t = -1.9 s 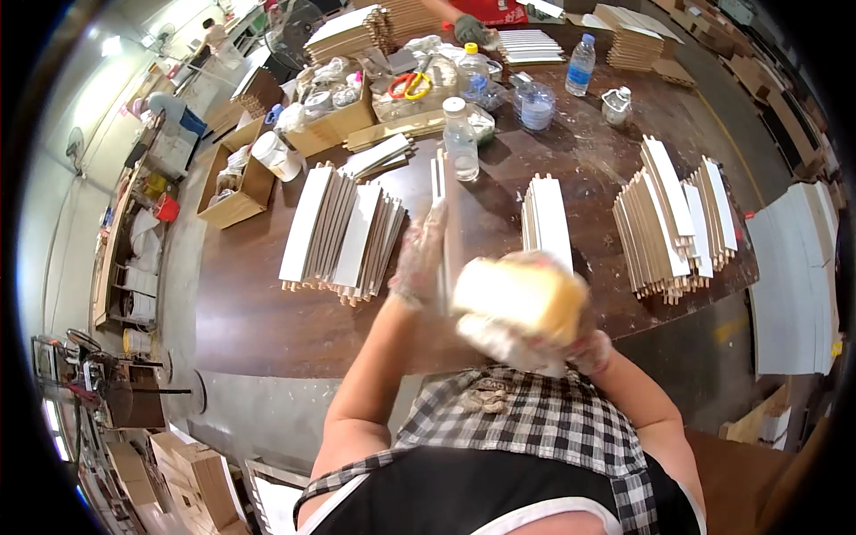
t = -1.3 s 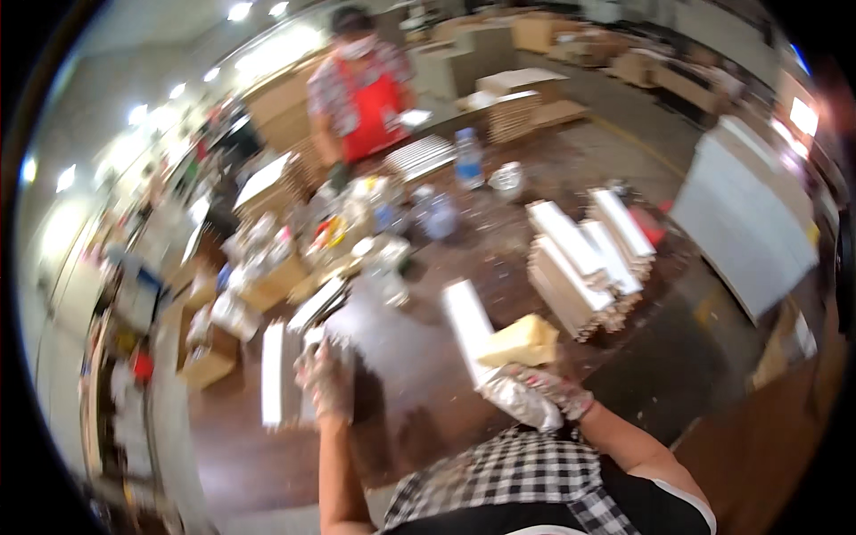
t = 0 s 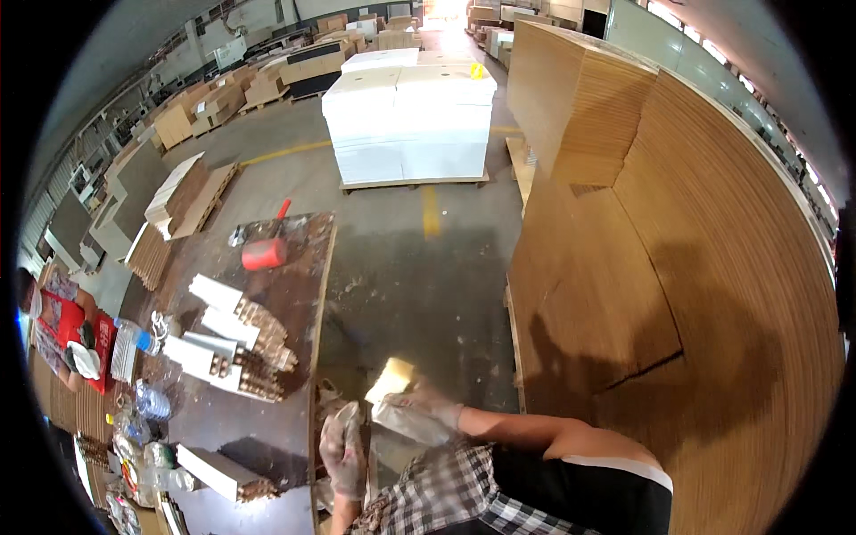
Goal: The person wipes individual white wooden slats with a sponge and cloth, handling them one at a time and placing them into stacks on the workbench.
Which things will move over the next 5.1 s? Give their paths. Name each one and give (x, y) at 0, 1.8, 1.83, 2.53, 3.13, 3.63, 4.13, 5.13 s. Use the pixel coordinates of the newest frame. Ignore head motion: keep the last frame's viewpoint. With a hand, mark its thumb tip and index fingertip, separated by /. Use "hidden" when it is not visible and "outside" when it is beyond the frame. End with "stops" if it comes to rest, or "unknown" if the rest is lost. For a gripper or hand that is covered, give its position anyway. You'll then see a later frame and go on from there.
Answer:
yellow sponge and white cloth: (397, 399) (508, 348) (507, 348) (468, 313) (345, 316) (336, 290) (291, 302) (238, 452)
left hand: (354, 422)/(354, 406) (530, 245)/(532, 222) (524, 254)/(526, 232) (416, 361)/(414, 350) (335, 350)/(318, 329) (327, 340)/(299, 324) (244, 401)/(228, 385) (217, 475)/(203, 472)
right hand: (390, 397)/(388, 377) (497, 323)/(496, 331) (497, 323)/(497, 332) (460, 327)/(451, 310) (345, 316)/(340, 309) (342, 275)/(327, 283) (298, 285)/(280, 322) (231, 448)/(238, 458)

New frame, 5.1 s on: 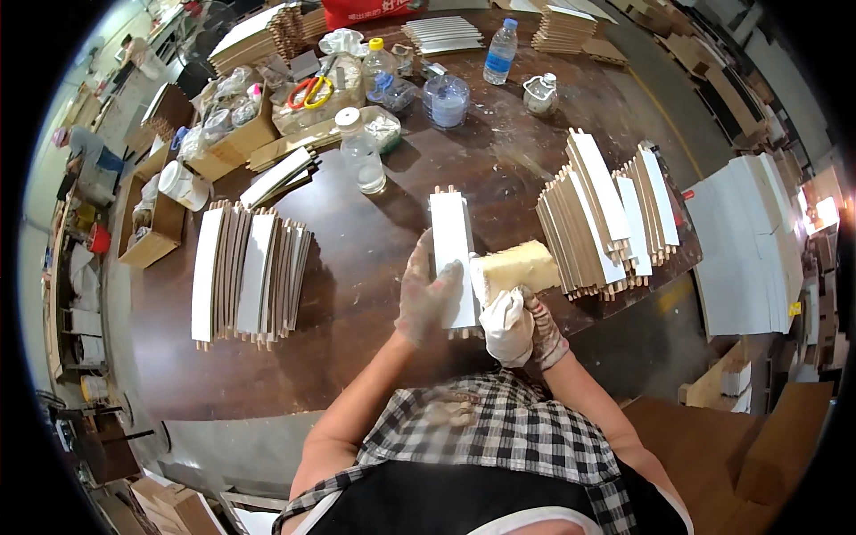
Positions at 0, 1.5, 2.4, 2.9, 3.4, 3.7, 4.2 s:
yellow sponge and white cloth: (512, 290) (494, 237) (499, 268) (485, 129) (394, 367) (496, 261) (466, 243)
white wooden slat with dowels: (452, 257) (402, 294) (380, 250) (441, 296) (407, 227) (380, 252) (411, 295)
left hand: (456, 265)/(434, 233) (393, 306)/(395, 259) (349, 235)/(377, 210) (416, 274)/(447, 256) (393, 229)/(405, 213) (344, 225)/(395, 213) (406, 261)/(423, 230)
right hand: (519, 285)/(493, 283) (474, 253)/(498, 199) (485, 287)/(500, 224) (462, 144)/(491, 94) (407, 394)/(388, 326) (475, 290)/(486, 237) (471, 300)/(456, 228)

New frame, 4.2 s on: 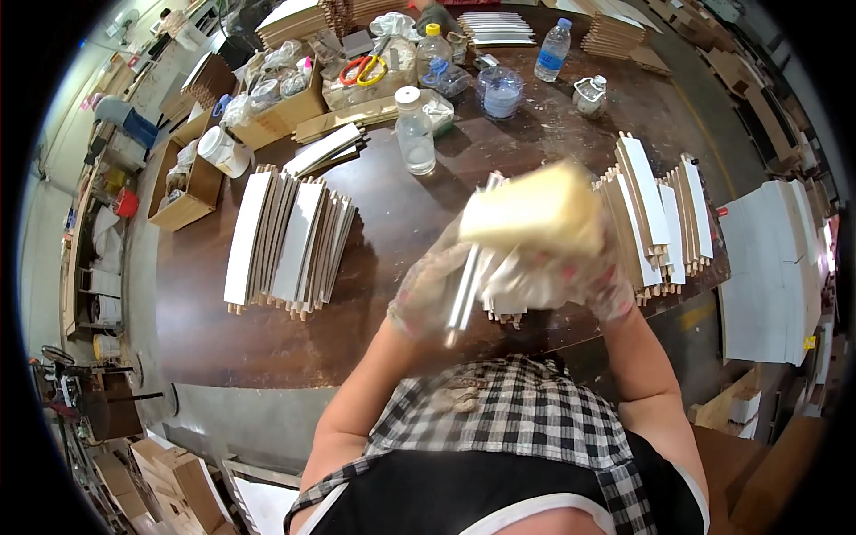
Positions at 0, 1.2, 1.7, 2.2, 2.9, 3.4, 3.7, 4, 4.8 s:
yellow sponge and white cloth: (532, 227) (543, 232) (556, 203) (536, 219) (535, 254) (565, 128) (519, 162) (524, 261) (583, 253)
white wooden slat with dowels: (468, 274) (469, 263) (473, 270) (470, 256) (442, 232) (489, 268) (484, 261) (389, 215) hidden
left hand: (466, 240)/(483, 213) (464, 262)/(459, 222) (471, 262)/(463, 229) (465, 249)/(455, 218) (431, 219)/(437, 198) (480, 263)/(470, 225) (473, 249)/(467, 214) (382, 222)/(367, 193) (388, 230)/(379, 204)
right hand: (530, 283)/(524, 212) (542, 252)/(533, 200) (556, 220)/(567, 172) (516, 271)/(513, 209) (524, 287)/(522, 235) (537, 130)/(573, 102) (492, 193)/(533, 138) (519, 296)/(517, 248) (586, 249)/(579, 240)

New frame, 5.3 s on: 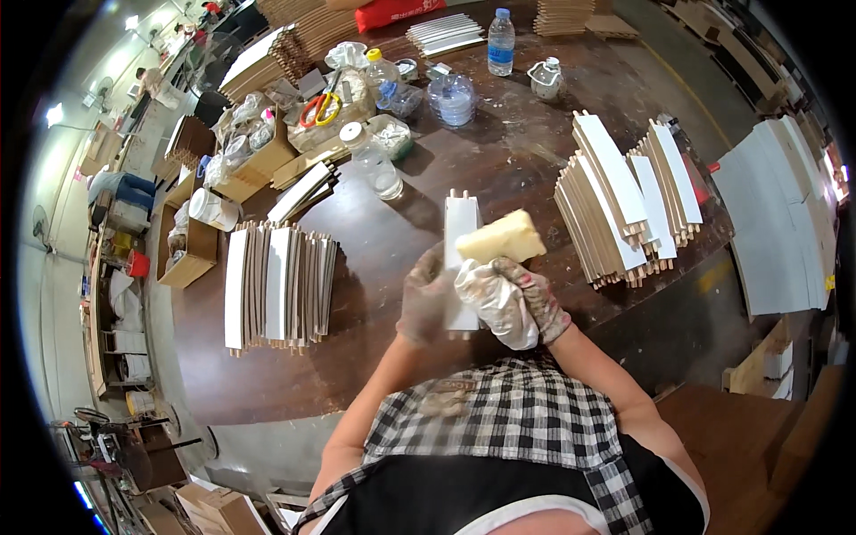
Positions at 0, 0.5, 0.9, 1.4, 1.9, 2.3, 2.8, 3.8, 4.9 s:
yellow sponge and white cloth: (499, 265) (531, 205) (494, 265) (517, 256) (505, 245) (500, 285) (518, 210) (409, 275) (518, 257)
white wooden slat with dowels: (463, 261) (449, 271) (421, 257) (435, 262) (410, 314) (392, 273) (417, 294) (421, 220) (360, 241)
left hand: (461, 267)/(456, 246) (452, 283)/(452, 257) (430, 267)/(437, 247) (440, 247)/(442, 218) (462, 281)/(450, 232) (420, 264)/(406, 231) (419, 268)/(424, 253) (421, 274)/(436, 242) (366, 224)/(378, 204)
right hand: (504, 261)/(485, 264) (526, 210)/(522, 189) (495, 281)/(494, 228) (530, 265)/(525, 247) (517, 256)/(502, 229) (516, 295)/(510, 244) (514, 224)/(522, 174) (417, 288)/(418, 230) (533, 256)/(501, 251)

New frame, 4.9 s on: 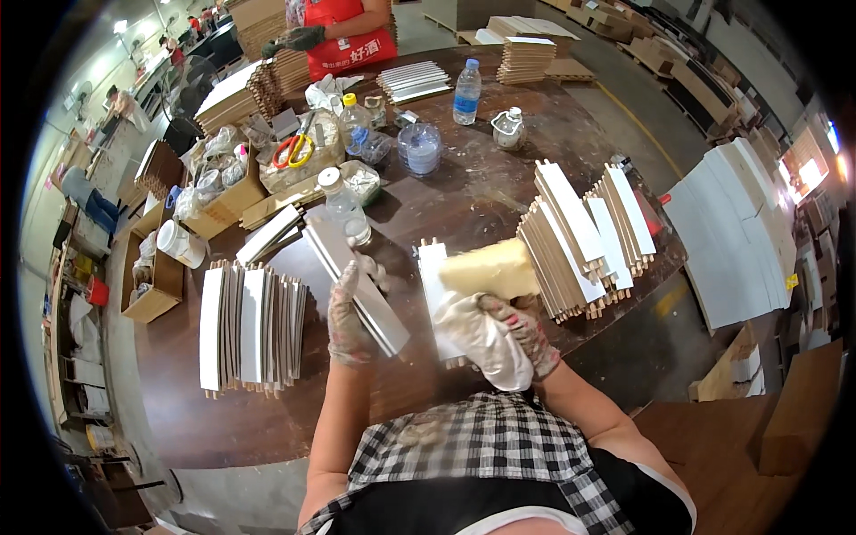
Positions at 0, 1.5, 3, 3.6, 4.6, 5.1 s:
yellow sponge and white cloth: (488, 297) (533, 303) (525, 323) (469, 380) (454, 365) (455, 356)
white wooden slat with dowels: (356, 284) (378, 294) (390, 313) (387, 313) (378, 305) (378, 302)
left hand: (347, 268)/(356, 249) (350, 338)/(337, 303) (393, 293)/(403, 282) (401, 295)/(387, 258) (385, 287)/(380, 258) (374, 280)/(378, 264)
right hand: (502, 295)/(473, 292) (538, 286)/(527, 284) (535, 309)/(501, 304) (476, 376)/(459, 346) (451, 372)/(444, 338) (451, 378)/(447, 335)

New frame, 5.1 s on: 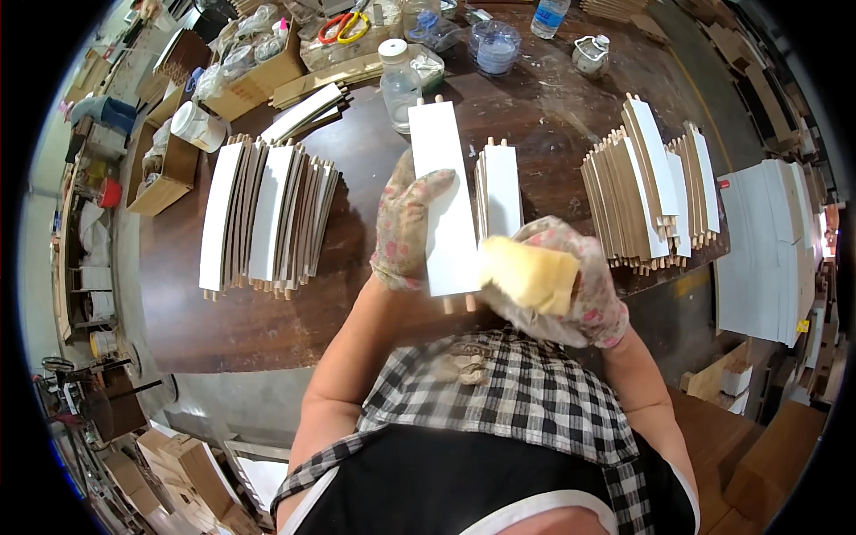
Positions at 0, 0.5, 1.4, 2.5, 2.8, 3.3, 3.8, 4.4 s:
yellow sponge and white cloth: (528, 284) (557, 264) (488, 156) (553, 210) (561, 214) (582, 236) (576, 235) (598, 241)
white wooden slat with dowels: (445, 198) (437, 207) (479, 271) (321, 195) (274, 203) (265, 203) (261, 212) (261, 212)
left hand: (438, 171)/(443, 154) (427, 180)/(436, 163) (452, 214)/(496, 202) (340, 204)/(321, 168) (294, 205)/(288, 170) (282, 211)/(287, 176) (365, 199)/(379, 168) (450, 230)/(477, 198)
right hand: (520, 310)/(522, 256) (529, 273)/(545, 230) (487, 158)/(490, 112) (545, 223)/(546, 198) (551, 220)/(557, 194) (584, 246)/(577, 228) (579, 224)/(556, 224) (604, 236)/(592, 228)

